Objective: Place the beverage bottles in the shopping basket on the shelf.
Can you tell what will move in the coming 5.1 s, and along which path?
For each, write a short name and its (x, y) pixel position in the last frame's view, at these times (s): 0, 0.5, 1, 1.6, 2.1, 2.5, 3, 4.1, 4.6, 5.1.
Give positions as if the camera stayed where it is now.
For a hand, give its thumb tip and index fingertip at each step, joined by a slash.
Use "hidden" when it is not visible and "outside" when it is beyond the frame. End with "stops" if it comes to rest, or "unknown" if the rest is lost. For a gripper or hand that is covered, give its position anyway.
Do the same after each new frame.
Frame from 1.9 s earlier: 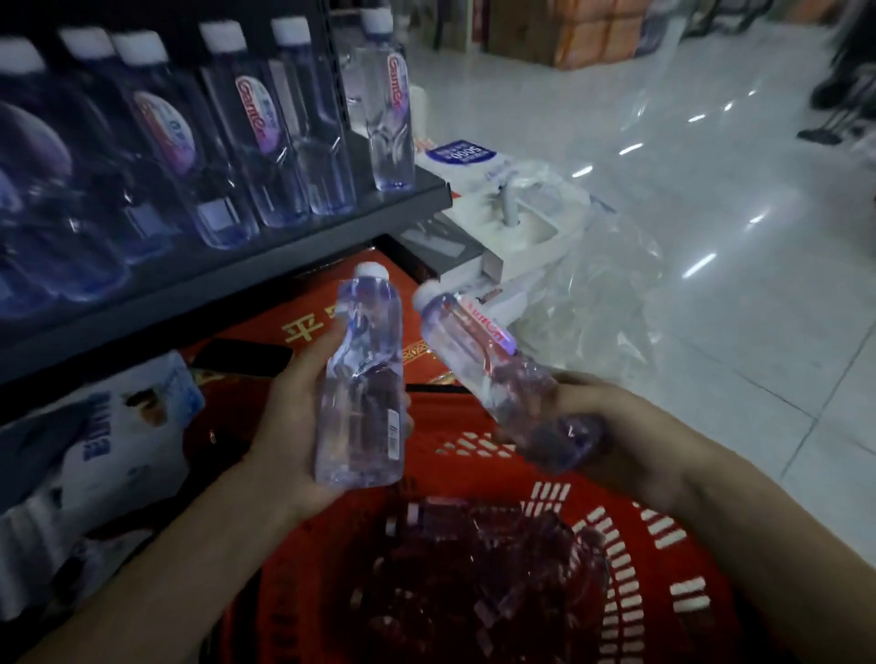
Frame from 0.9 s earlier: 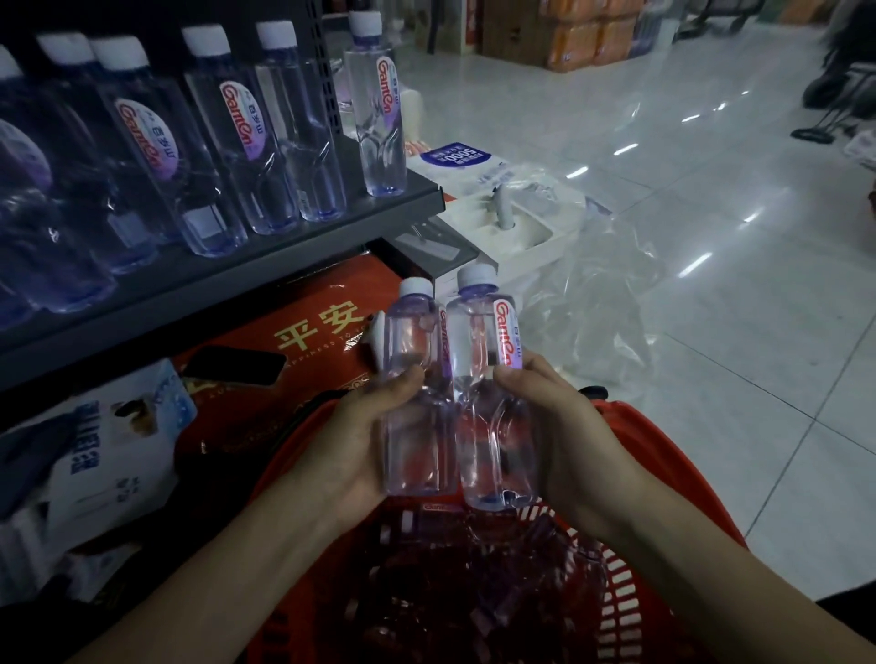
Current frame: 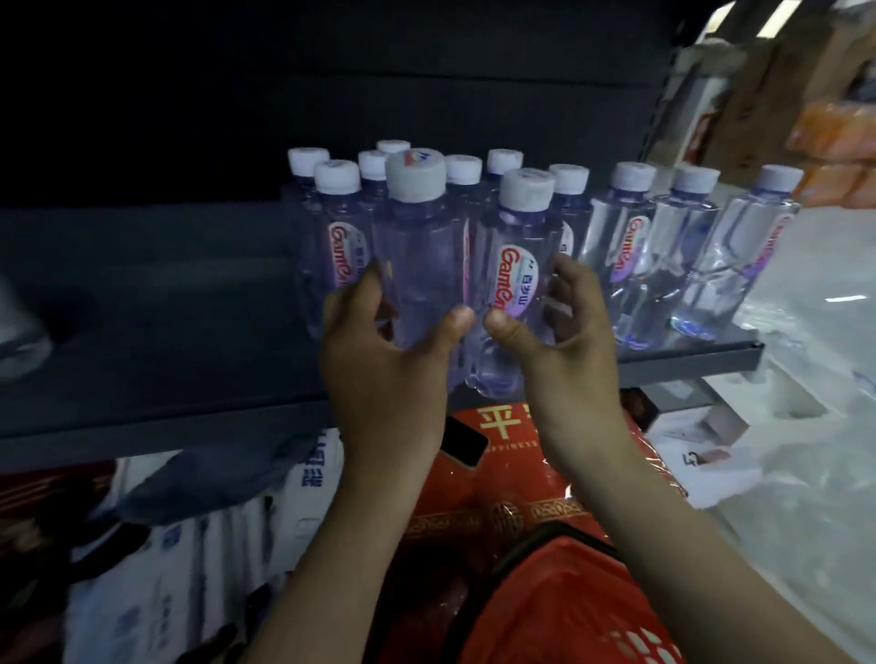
clear Ganten water bottle: (422, 267) (376, 282) (386, 274) (402, 274) stops
clear Ganten water bottle: (513, 281) (477, 272) (468, 264) (464, 256) stops
clear Ganten water bottle: hidden hidden hidden hidden hidden hidden outside outside (701, 642) (460, 364)
clear Ganten water bottle: hidden hidden hidden hidden hidden hidden outside outside outside (561, 435)
left hand: (463, 303)/(419, 266) (408, 310)/(361, 276) (405, 349)/(369, 291) (433, 360)/(369, 273) outside/(663, 660) outside outside (623, 556)/(642, 587) (710, 481)/(657, 469) (493, 412)/(452, 300)
right hand: (488, 318)/(528, 259) (450, 321)/(509, 242) (452, 330)/(501, 256) (508, 384)/(518, 308) outside/(734, 631) outside outside outside unknown

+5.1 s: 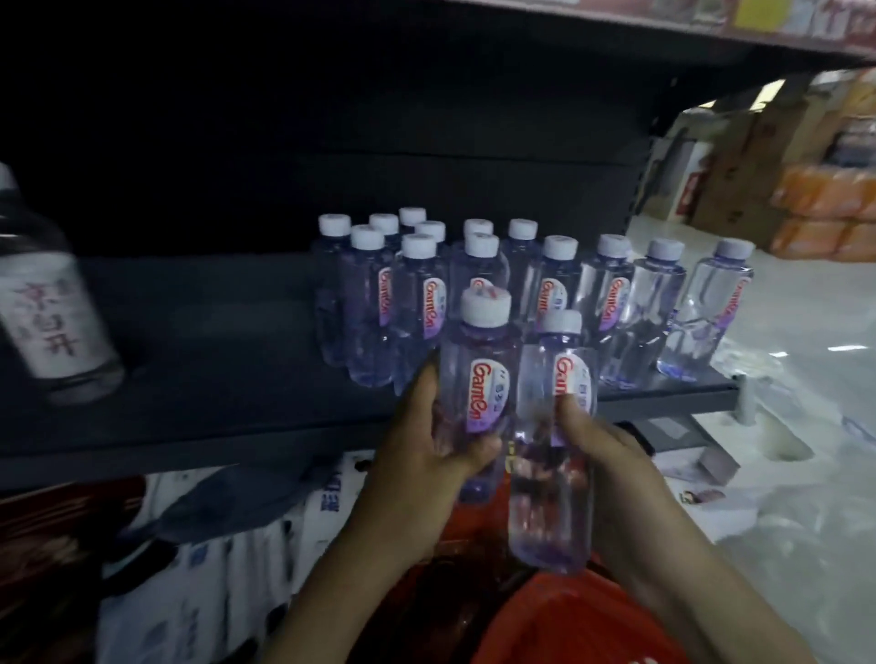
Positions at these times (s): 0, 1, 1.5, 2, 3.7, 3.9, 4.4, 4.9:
clear Ganten water bottle: (479, 390) (264, 328) (265, 310) (240, 301) stops
clear Ganten water bottle: (553, 441) (312, 325) (311, 311) (293, 263) stops
left hand: (502, 432)/(471, 342) (268, 398)/(214, 325) (259, 389)/(223, 322) (497, 554)/(494, 469) outside outside outside outside/(775, 655)
right hand: (548, 403)/(512, 417) (309, 393)/(348, 330) (313, 378)/(342, 337) (534, 559)/(538, 480) outside outside outside outside

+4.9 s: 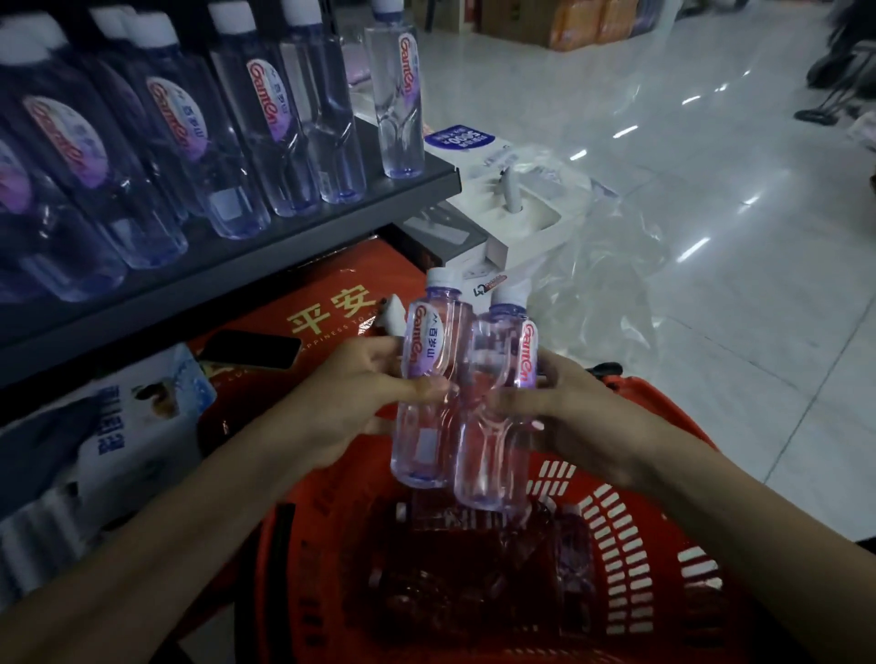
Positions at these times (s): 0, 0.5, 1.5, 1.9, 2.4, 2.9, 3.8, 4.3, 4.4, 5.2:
clear Ganten water bottle: (430, 379) (34, 217) outside outside outside stops
clear Ganten water bottle: (498, 397) (133, 230) outside outside outside stops
clear Ganten water bottle: hidden hidden hidden hidden hidden hidden (430, 565) (449, 547) (454, 531) (240, 326)
clear Ganten water bottle: hidden hidden hidden hidden hidden hidden (512, 528) (506, 555) (497, 544) (321, 321)
left hand: (449, 395)/(452, 367) (103, 266)/(40, 199) outside outside (35, 387)/outside (428, 496)/(420, 479) (446, 582)/(441, 574) (467, 561)/(449, 537) (465, 550)/(447, 520) (280, 358)/(264, 293)
right hand: (480, 421)/(473, 371) (145, 291)/(177, 212) outside outside (78, 387)/(43, 300) (503, 454)/(489, 437) (495, 533)/(504, 541) (514, 569)/(497, 547) (511, 565)/(489, 540) (340, 364)/(327, 302)

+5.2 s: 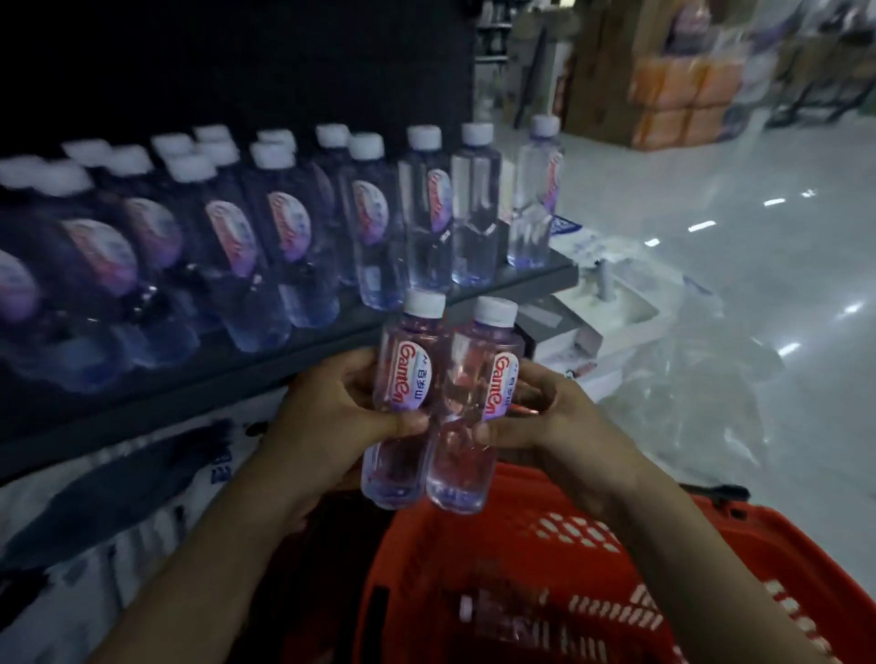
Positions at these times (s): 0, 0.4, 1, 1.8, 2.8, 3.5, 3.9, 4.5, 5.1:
clear Ganten water bottle: (405, 400) (156, 305) (6, 296) (21, 285) (36, 291) stops
clear Ganten water bottle: (474, 405) (244, 304) (123, 280) (135, 271) stops
clear Ganten water bottle: (513, 623) (513, 623) (513, 623) (513, 623) (513, 623) (509, 618) (531, 639) outside outside
left hand: (426, 433)/(425, 370) (196, 343)/(167, 290) (63, 324)/outside (81, 318)/outside (385, 466)/(358, 387) (526, 654)/(516, 589) unknown
right hand: (477, 448)/(469, 383) (243, 355)/(241, 291) (124, 321)/(124, 251) (156, 340)/(166, 238) (427, 454)/(415, 378) outside unknown

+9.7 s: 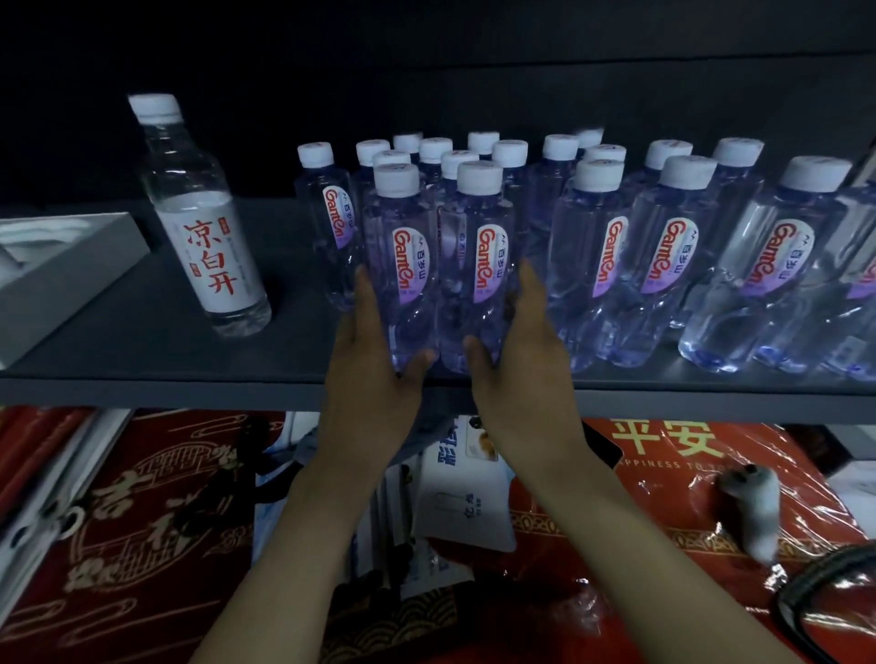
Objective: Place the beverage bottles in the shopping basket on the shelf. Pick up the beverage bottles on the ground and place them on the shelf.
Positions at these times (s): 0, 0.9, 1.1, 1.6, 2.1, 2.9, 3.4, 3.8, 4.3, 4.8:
clear Ganten water bottle: hidden outside outside outside outside hidden hidden hidden (642, 266) (632, 278)
clear Ganten water bottle: hidden outside outside outside outside outside hidden hidden (743, 261) (698, 285)
left hand: (433, 350)/(366, 261) outside outside outside outside unknown
right hand: (466, 338)/(519, 254) outside outside outside outside unknown

